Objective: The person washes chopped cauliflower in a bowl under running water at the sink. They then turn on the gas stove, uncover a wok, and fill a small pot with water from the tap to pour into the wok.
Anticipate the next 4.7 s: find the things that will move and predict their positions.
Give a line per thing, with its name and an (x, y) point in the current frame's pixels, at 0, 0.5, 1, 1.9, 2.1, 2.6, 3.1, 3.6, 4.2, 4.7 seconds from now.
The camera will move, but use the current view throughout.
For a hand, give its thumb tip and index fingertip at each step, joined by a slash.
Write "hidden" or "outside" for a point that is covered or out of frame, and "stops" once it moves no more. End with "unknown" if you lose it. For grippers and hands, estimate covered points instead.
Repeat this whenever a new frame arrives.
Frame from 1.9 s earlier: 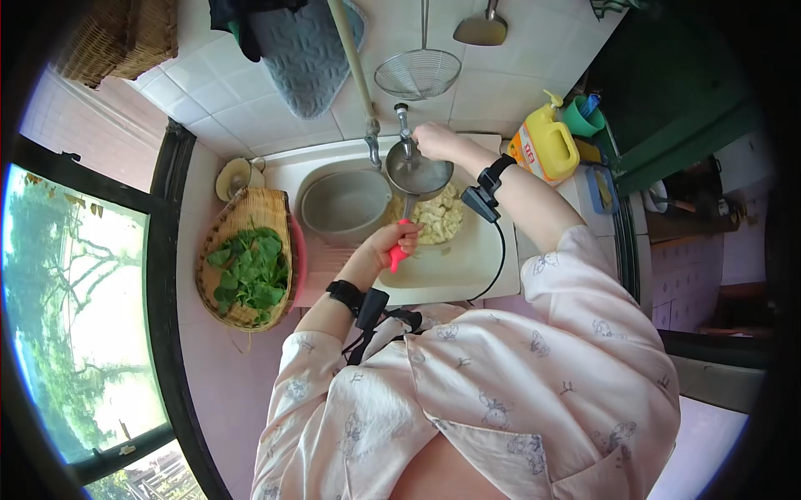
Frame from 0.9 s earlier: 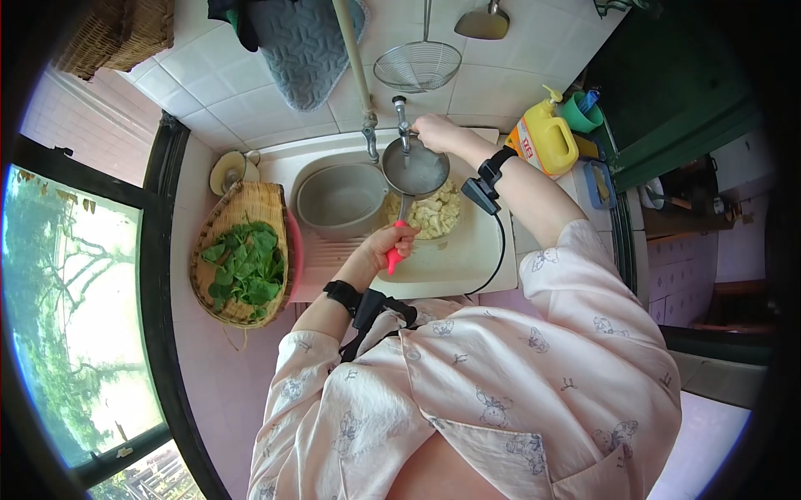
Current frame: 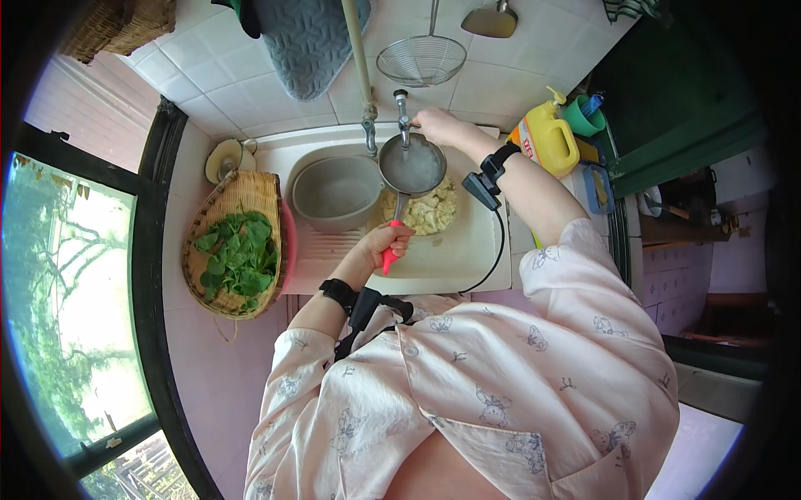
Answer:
small steel pot with red handle: (411, 171) (409, 172) (411, 174) (410, 178) (409, 178) (407, 179) (411, 179) (411, 180) (414, 217) (440, 381)
left hand: (414, 226)/(401, 228) (413, 228)/(399, 229) (412, 231)/(399, 230) (412, 234)/(399, 233) (412, 235)/(399, 235) (414, 236)/(400, 236) (417, 236)/(405, 236) (416, 238)/(404, 237) (392, 286)/(379, 283) (363, 409)/(361, 403)
right hand: (427, 127)/(413, 124) (428, 126)/(413, 124) (427, 125)/(413, 123) (419, 128)/(414, 119) (431, 133)/(429, 124) (435, 127)/(435, 124) (437, 132)/(430, 122) (437, 128)/(429, 121) (469, 199)/(467, 192) (483, 460)/(485, 454)

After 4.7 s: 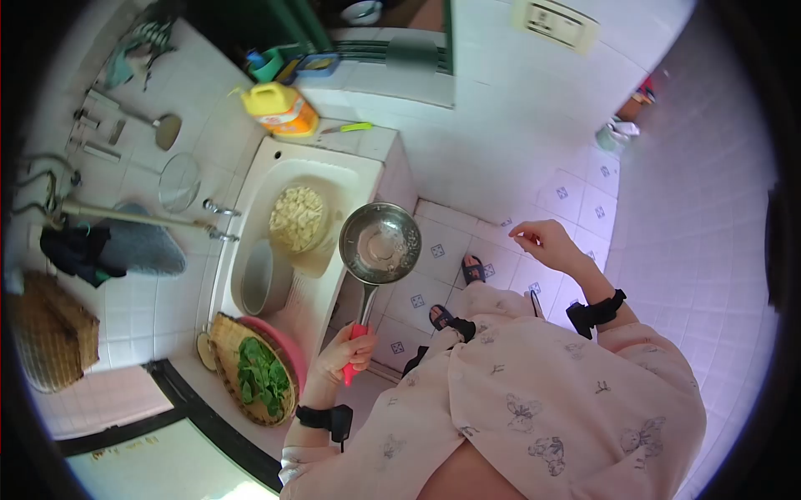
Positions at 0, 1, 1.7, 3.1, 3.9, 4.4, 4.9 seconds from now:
small steel pot with red handle: (378, 251) (662, 152) (594, 15) outside outside outside outside
left hand: (374, 335)/(366, 333) (656, 192)/(653, 188) (609, 41)/(607, 40) outside outside outside outside
right hand: (522, 237)/(516, 232) (697, 223)/(696, 220) (646, 59)/(644, 59) outside outside stops

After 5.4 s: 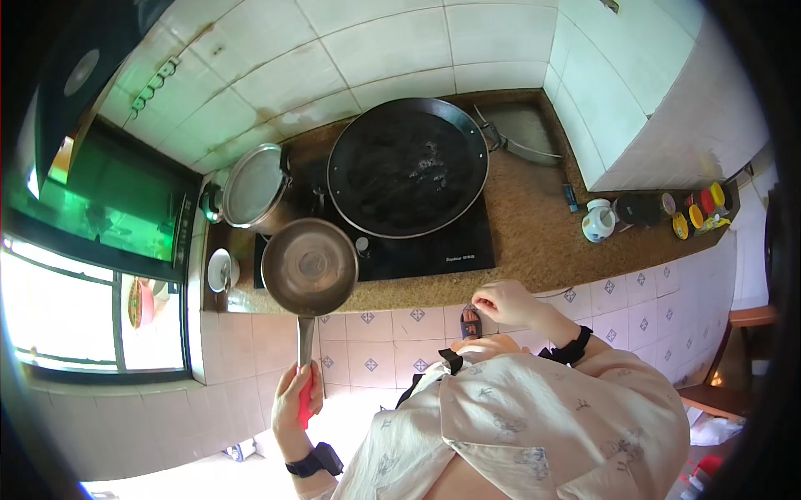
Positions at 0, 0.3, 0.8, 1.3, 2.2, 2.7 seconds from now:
small steel pot with red handle: (309, 274) (282, 384) outside outside (165, 442) (140, 372)
left hand: (305, 363)/(316, 369) (306, 445)/(317, 448) outside outside (173, 458)/(177, 462) (139, 387)/(142, 392)
right hand: (479, 303)/(480, 301) (426, 359)/(425, 355) (325, 489)/(325, 486) outside (168, 451)/(169, 449) (146, 387)/(142, 383)

